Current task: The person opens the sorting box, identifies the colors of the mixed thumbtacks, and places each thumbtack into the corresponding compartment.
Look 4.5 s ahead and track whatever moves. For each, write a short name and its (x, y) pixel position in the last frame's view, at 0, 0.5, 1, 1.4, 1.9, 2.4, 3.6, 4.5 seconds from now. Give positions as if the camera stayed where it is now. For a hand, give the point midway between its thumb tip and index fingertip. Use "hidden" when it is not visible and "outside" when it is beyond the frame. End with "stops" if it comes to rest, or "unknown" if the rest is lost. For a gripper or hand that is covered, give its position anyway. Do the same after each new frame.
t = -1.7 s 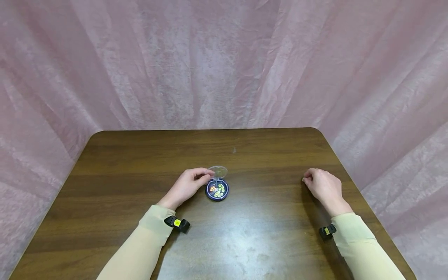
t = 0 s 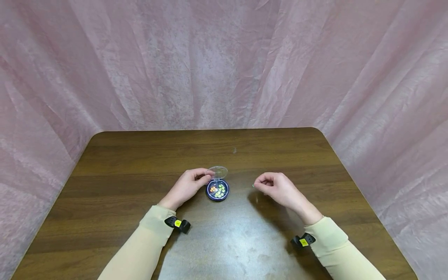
green thumbtack: (254, 185) (245, 179) (241, 180) (230, 182) hidden hidden hidden hidden
left hand: (211, 175) (211, 176) (211, 175) (210, 176) (210, 175) (210, 175) (209, 182) (209, 197)
right hand: (253, 185) (245, 181) (240, 182) (229, 183) (220, 183) (221, 185) (223, 183) (223, 192)

